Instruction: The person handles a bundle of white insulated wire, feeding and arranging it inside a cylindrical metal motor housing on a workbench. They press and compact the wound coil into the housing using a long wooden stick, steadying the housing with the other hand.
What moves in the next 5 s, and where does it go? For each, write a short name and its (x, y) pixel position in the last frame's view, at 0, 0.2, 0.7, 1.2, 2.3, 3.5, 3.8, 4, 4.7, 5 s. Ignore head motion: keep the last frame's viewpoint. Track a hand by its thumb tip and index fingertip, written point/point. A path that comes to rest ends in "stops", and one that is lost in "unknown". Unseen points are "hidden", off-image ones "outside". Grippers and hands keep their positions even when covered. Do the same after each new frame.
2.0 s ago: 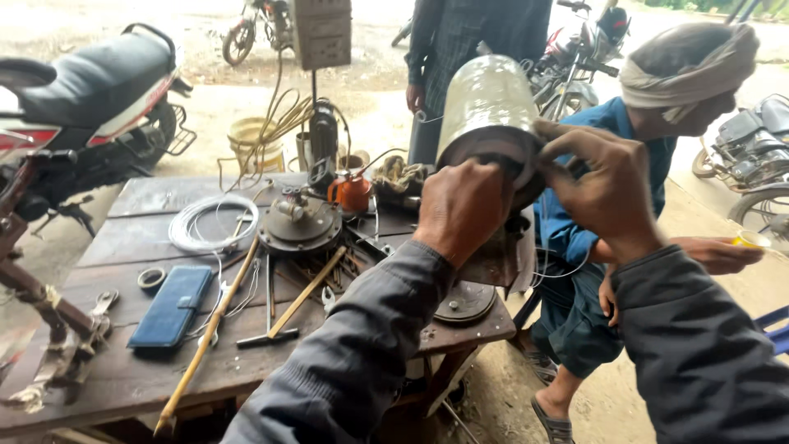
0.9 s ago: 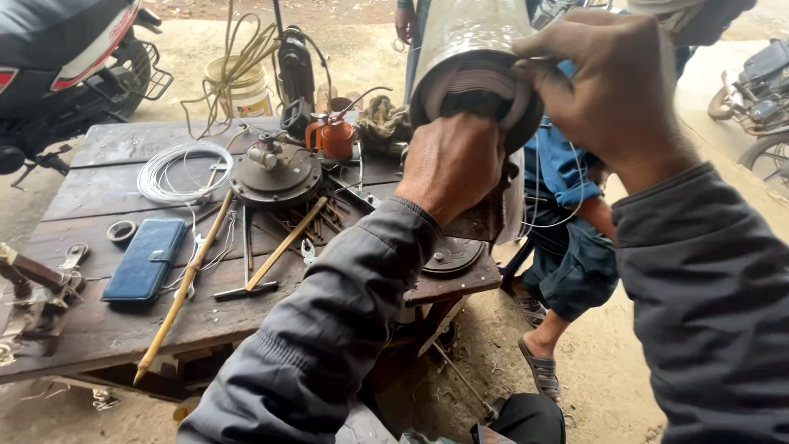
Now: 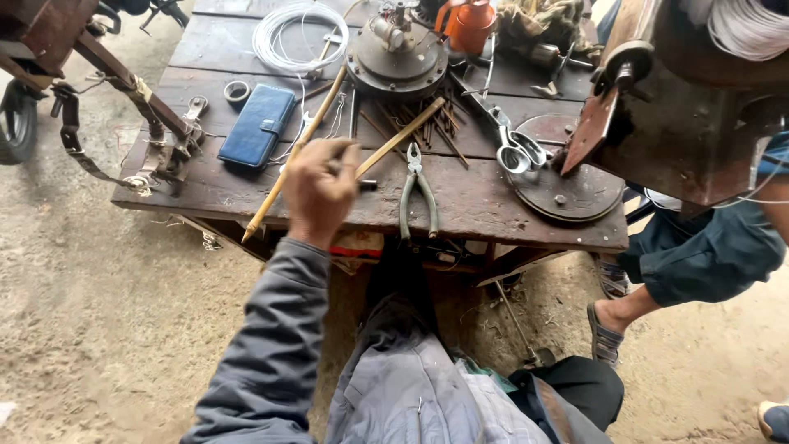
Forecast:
long wooden stick: (296, 150) (296, 150) (305, 130) (300, 104) outside outside outside outside outside hidden
cylindrical metal motor housing: (721, 37) (721, 37) (721, 37) (721, 37) outside outside outside outside outside outside
white wire winding bundle: (740, 25) (740, 25) (740, 25) (740, 25) (740, 25) outside outside outside stops
left hand: (365, 148)/(362, 145) (368, 169)/(352, 161) (308, 147)/(294, 135) (326, 191)/(318, 176) (651, 14)/outside (724, 43)/(696, 36) (726, 48)/(705, 19) (731, 60)/(734, 0) outside (764, 187)/outside

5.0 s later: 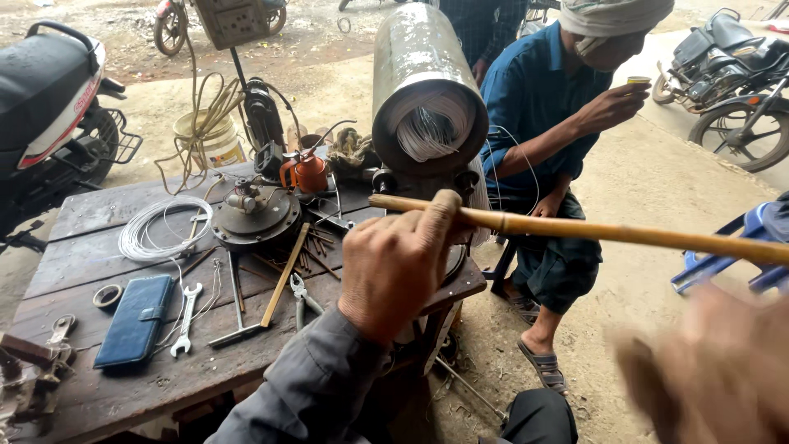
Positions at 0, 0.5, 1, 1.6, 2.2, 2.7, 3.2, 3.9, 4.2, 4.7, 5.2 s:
long wooden stick: (604, 232) (589, 277) (600, 287) (549, 281) (574, 261) outside (577, 254) (608, 273) (586, 299) (550, 301) (526, 257)
cylindrical metal motor housing: (427, 89) (427, 89) (427, 92) (426, 83) (432, 91) (447, 119) (403, 103) (404, 88) (408, 89) (409, 87) (409, 81)
white wire winding bundle: (432, 123) (432, 123) (443, 113) (443, 115) (436, 122) (429, 134) (407, 128) (419, 112) stops
left hand: (462, 224)/(453, 190) (452, 195)/(433, 156) (447, 151)/(421, 143) (429, 156)/(414, 143) (435, 161)/(414, 147) (439, 186)/(435, 159) (467, 236)/(476, 206) (424, 142)/(406, 143) (415, 151)/(390, 141) (395, 141)/(381, 147) (407, 142)/(385, 136)
right hand: (616, 335)/(628, 284) (773, 379)/(687, 323) (650, 311)/(591, 263) (533, 253)/(509, 216) (548, 212)/(513, 196) (725, 270)/(704, 259) (630, 360)/(658, 334) (669, 356)/(694, 376) (687, 363)/(591, 302) (566, 285)/(511, 237) (513, 231)/(460, 210)

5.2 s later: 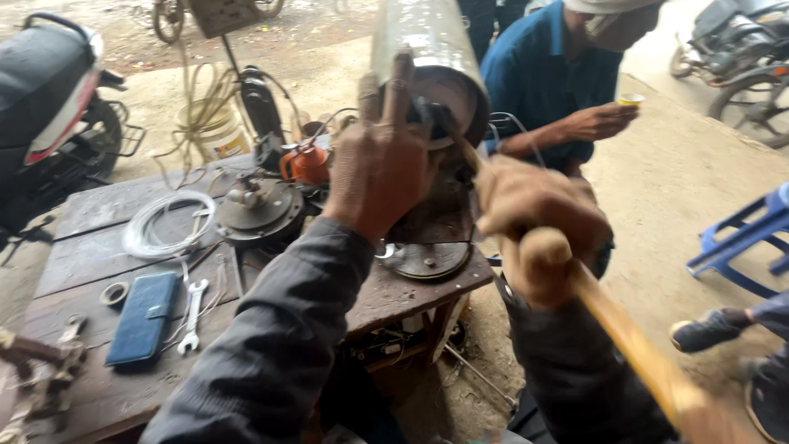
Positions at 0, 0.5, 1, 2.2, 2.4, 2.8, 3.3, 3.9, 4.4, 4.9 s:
long wooden stick: (573, 274) (563, 222) (611, 210) (546, 194) (594, 256) (552, 237) (580, 146) (606, 232) (640, 210) (557, 182)
left hand: (425, 136)/(402, 131) (422, 140)/(409, 139) (434, 150)/(423, 133) (428, 148)/(421, 123) (444, 154)/(420, 135) (421, 134)/(407, 135) (445, 161)/(426, 129) (434, 140)/(419, 136) (452, 150)/(430, 134) (435, 151)/(420, 141)
right hand: (564, 250)/(493, 217) (545, 202)/(504, 139) (665, 214)/(554, 117) (523, 159)/(475, 152) (605, 216)/(543, 183) (517, 175)/(501, 142) (531, 66)/(504, 105) (578, 159)/(538, 146) (613, 142)/(556, 159) (511, 108)/(487, 114)

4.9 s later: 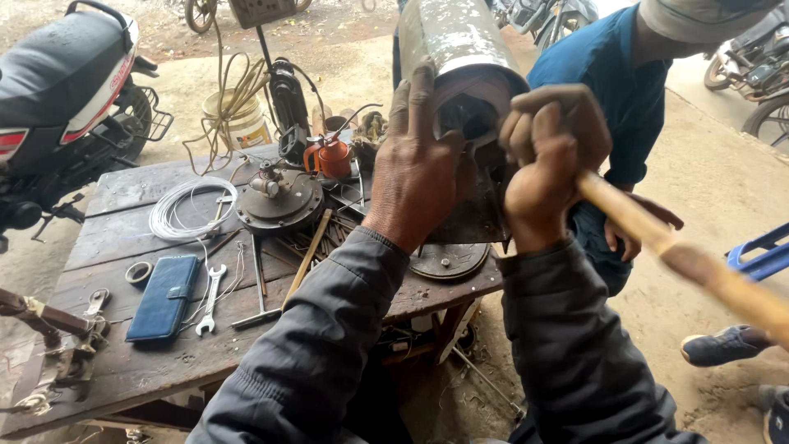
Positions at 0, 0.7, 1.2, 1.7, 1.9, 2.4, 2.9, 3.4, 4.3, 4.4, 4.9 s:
long wooden stick: (592, 187) (625, 278) (621, 183) (679, 287) (678, 293) (660, 222) (624, 192) (617, 198) (621, 190) (661, 211) (637, 176)
left hand: (464, 150)/(450, 139) (472, 157)/(461, 141) (478, 146)/(463, 133) (487, 171)/(481, 163) (494, 169)/(479, 179) (470, 170)/(465, 154) (471, 157)/(465, 148) (471, 161)/(464, 156) (479, 181)/(470, 175) (477, 177)/(470, 164) (478, 192)/(470, 172)
right hand: (550, 109)/(523, 114) (628, 224)/(600, 205) (576, 122)/(545, 143) (636, 225)/(594, 213) (662, 249)/(614, 229) (619, 163)/(567, 163) (563, 111)/(533, 132) (554, 110)/(531, 131) (570, 115)/(535, 140) (629, 155)/(577, 164) (599, 123)/(556, 146)

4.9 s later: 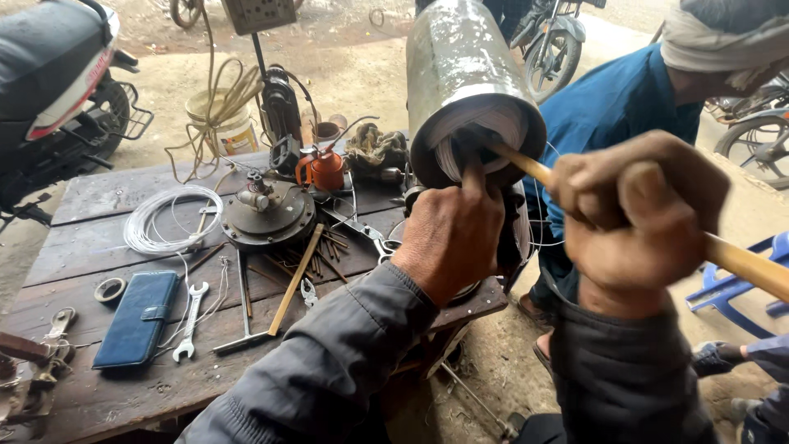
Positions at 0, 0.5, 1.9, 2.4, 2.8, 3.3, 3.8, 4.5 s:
long wooden stick: (678, 234) (642, 250) (759, 264) (700, 269) (666, 223) (731, 236) (601, 196) outside
left hand: (484, 222)/(476, 200) (483, 221)/(474, 203) (448, 255)/(440, 245) (560, 258)/(578, 184) (580, 234)/(572, 161) (496, 221)/(486, 207) (459, 227)/(451, 215) unknown
right hand: (639, 176)/(584, 191) (586, 164)/(544, 177) outside/(674, 221) outside/(655, 253) (706, 237)/(644, 233) (748, 166)/(649, 192) (555, 103)/(525, 147) outside

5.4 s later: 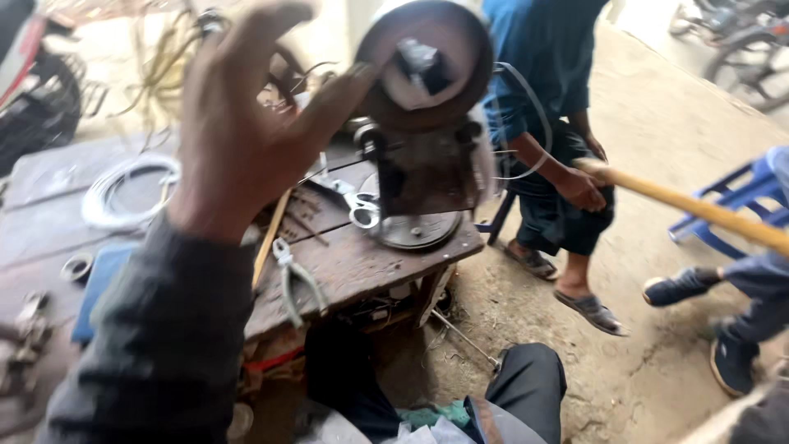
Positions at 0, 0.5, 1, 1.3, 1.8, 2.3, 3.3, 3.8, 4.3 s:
long wooden stick: (755, 305) (643, 244) (609, 120) (567, 87) outside (661, 43) (709, 96) (766, 79) (697, 82)
cylindrical metal motor housing: (422, 55) (426, 40) (426, 39) (419, 8) stops
left hand: (346, 102)/(301, 33) (420, 7)/(415, 0) (372, 52)/(351, 20) (383, 98)/(366, 92) (428, 105)/(408, 83) (423, 109)/(406, 94) (426, 161)/(413, 142) (465, 158)/(448, 129) (416, 163)/(414, 153)

